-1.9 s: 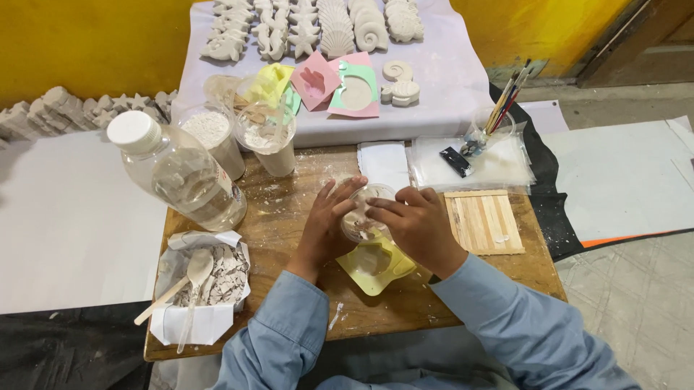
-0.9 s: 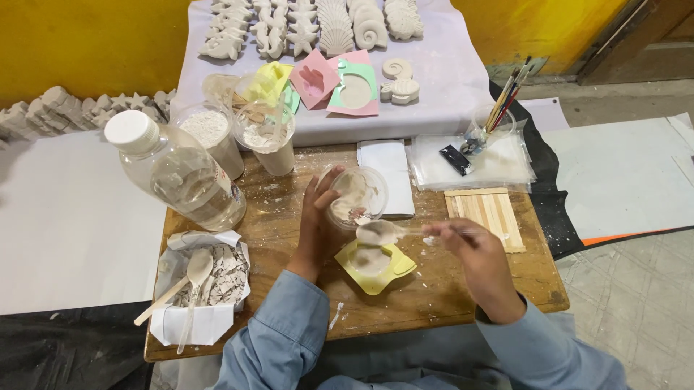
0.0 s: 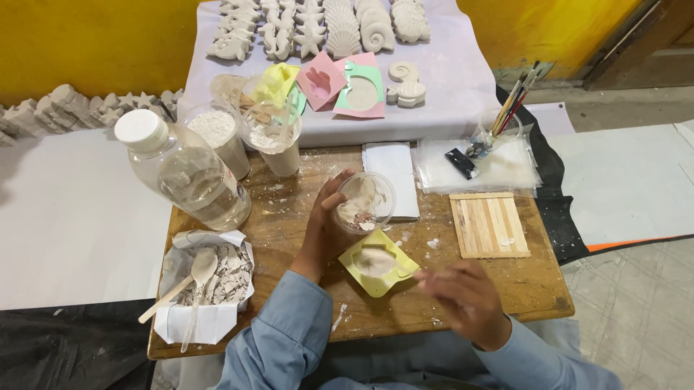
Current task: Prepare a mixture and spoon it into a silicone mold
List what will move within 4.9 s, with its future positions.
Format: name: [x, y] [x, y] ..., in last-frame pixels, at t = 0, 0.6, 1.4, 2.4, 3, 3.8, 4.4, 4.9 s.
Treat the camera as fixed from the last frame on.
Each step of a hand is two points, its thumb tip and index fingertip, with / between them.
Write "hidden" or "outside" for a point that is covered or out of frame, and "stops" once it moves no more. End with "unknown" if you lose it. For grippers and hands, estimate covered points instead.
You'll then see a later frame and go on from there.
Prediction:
clear plastic mixing cup: [362, 204] [368, 203] [366, 200] [372, 207] [358, 196] [341, 191] [350, 193] [366, 209]
clear plastic spoon: [399, 270] hidden hidden [374, 221] [403, 226] [393, 268] [410, 248] hidden
left hand: [379, 227]/[352, 198] [370, 217]/[356, 206] [367, 215]/[351, 206] [376, 220]/[365, 206] [374, 218]/[344, 188] [365, 211]/[325, 182] [369, 220]/[331, 186] [374, 227]/[372, 199]
right hand: [422, 291]/[422, 284] [371, 224]/[364, 224] [366, 224]/[356, 220] [378, 223]/[372, 221] [445, 223]/[435, 219] [411, 293]/[401, 288] [450, 268]/[446, 265] [371, 215]/[368, 219]

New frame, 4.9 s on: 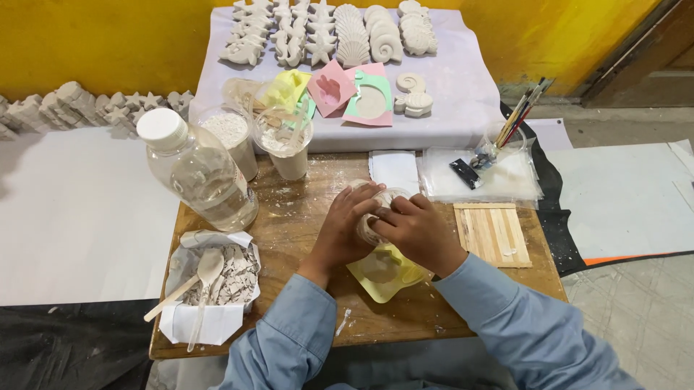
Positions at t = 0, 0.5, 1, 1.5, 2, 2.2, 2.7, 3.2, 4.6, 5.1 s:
clear plastic mixing cup: [374, 214] [375, 216] [386, 212] [377, 208] [361, 200] [361, 200] [360, 201] [363, 200] [374, 207] [374, 206]
clear plastic spoon: hidden hidden hidden [401, 227] [405, 275] [401, 279] [399, 280] [413, 244] hidden hidden
left hand: [380, 233]/[381, 205] [380, 233]/[384, 207] [378, 227]/[383, 209] [383, 225]/[364, 206] [381, 228]/[344, 197] [381, 227]/[344, 196] [380, 226]/[343, 196] [380, 228]/[343, 204] [386, 222]/[362, 217] [381, 223]/[358, 220]
right hand: [378, 221]/[376, 225] [381, 224]/[379, 227] [375, 234]/[375, 232] [444, 227]/[437, 224] [434, 301]/[427, 295] [428, 309]/[421, 301] [412, 306]/[408, 303] [451, 269]/[448, 261] [380, 216]/[372, 209] [375, 217]/[369, 211]

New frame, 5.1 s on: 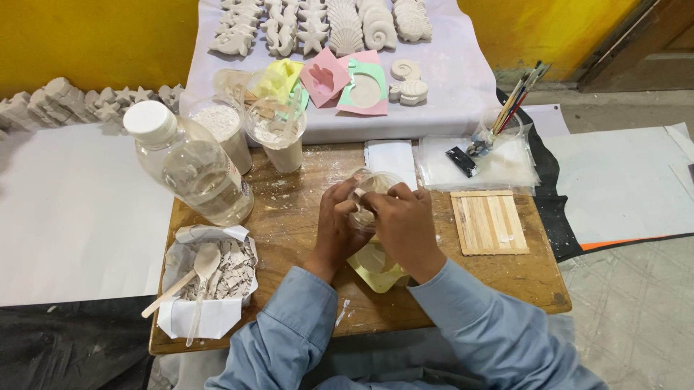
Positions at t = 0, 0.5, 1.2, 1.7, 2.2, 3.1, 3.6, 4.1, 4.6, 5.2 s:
clear plastic mixing cup: [372, 196] [373, 202] [387, 201] [363, 187] [361, 186] [368, 190] [374, 202] [376, 201] stops
clear plastic spoon: hidden hidden [405, 211] [416, 247] [399, 269] [408, 255] hidden hidden hidden hidden
left hand: [379, 212]/[356, 210] [385, 217]/[363, 209] [387, 217]/[375, 198] [374, 213]/[346, 185] [369, 212]/[340, 182] [380, 218]/[352, 186] [377, 223]/[376, 190] [376, 224]/[380, 190] [377, 224]/[380, 193] [377, 224]/[376, 195]
right hand: [373, 207]/[366, 201] [384, 209]/[374, 200] [433, 212]/[423, 207] [454, 266]/[445, 259] [414, 296]/[408, 289] [435, 280]/[433, 275] [381, 201]/[374, 209] [376, 210]/[373, 211] [373, 212]/[373, 211] [387, 213]/[382, 211]

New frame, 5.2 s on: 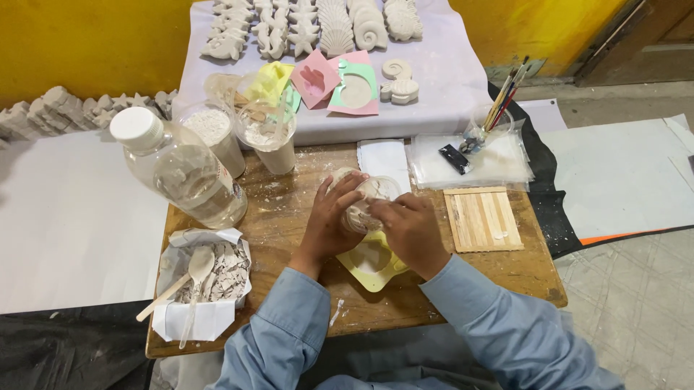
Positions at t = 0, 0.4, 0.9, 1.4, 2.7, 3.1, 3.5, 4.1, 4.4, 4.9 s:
clear plastic mixing cup: [370, 203] [370, 200] [359, 197] [350, 190] [356, 199] [355, 193] [358, 194] [364, 197] [328, 181] [333, 166]
clear plastic spoon: hidden [383, 209] [410, 240] [392, 270] hidden hidden hidden [389, 210] [414, 233] [391, 265]
left hand: [369, 223]/[365, 195] [370, 220]/[362, 192] [371, 219]/[341, 192] [369, 215]/[330, 190] [371, 215]/[350, 197] [364, 208]/[341, 197] [369, 211]/[344, 197] [373, 212]/[346, 196] [355, 198]/[304, 168] [343, 195]/[305, 165]
right hand: [378, 212]/[372, 211] [404, 212]/[395, 213] [452, 246]/[436, 237] [406, 296]/[401, 289] [362, 203]/[357, 203] [351, 207]/[344, 197] [369, 202]/[362, 200] [424, 199]/[417, 198] [463, 243]/[445, 232] [406, 285]/[402, 272]

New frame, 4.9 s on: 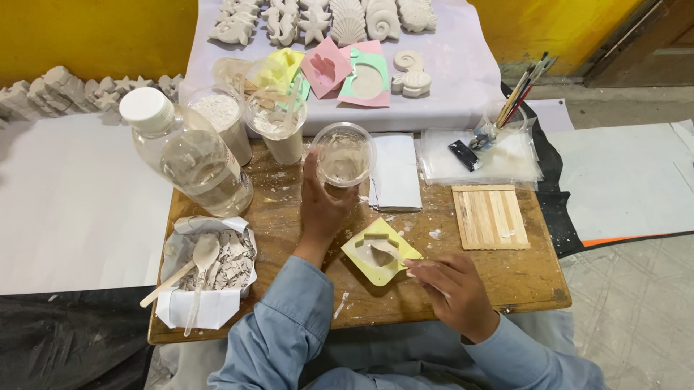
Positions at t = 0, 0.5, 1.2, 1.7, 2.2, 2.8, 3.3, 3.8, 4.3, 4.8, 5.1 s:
left hand: [351, 186]/[314, 155] [351, 183]/[312, 150] [337, 192]/[306, 157] stops
right hand: [413, 279]/[410, 265] [427, 272]/[422, 261] [426, 273]/[417, 262] [423, 275]/[417, 268] [415, 273]/[401, 267] [428, 275]/[415, 271] [429, 266]/[422, 255] [433, 267]/[432, 251] [438, 266]/[432, 254] [444, 263]/[434, 251] [445, 265]/[435, 252]

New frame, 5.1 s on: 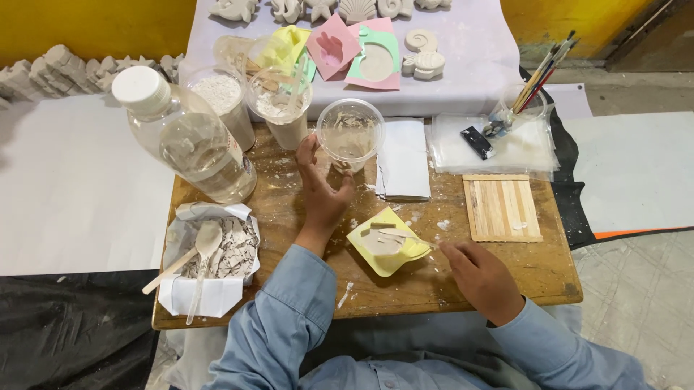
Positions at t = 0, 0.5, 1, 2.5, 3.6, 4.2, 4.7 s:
clear plastic spoon: [413, 238] [412, 239] [413, 236] [412, 233] [368, 136] stops
yellow silicone mold: [388, 242] [388, 242] [388, 242] [388, 242] [388, 242] [388, 242] [392, 228]
left hand: [343, 176]/[312, 140] [346, 177]/[310, 137] [342, 176]/[311, 139] [345, 174]/[307, 138] [350, 174]/[308, 135] [326, 185]/[309, 176] [364, 205]/[357, 224]
right hand: [452, 257]/[442, 244] [453, 254]/[440, 243] [454, 231]/[443, 234] [452, 232]/[444, 230] [388, 130]/[389, 123] [393, 214]/[384, 201] [410, 199]/[407, 192]

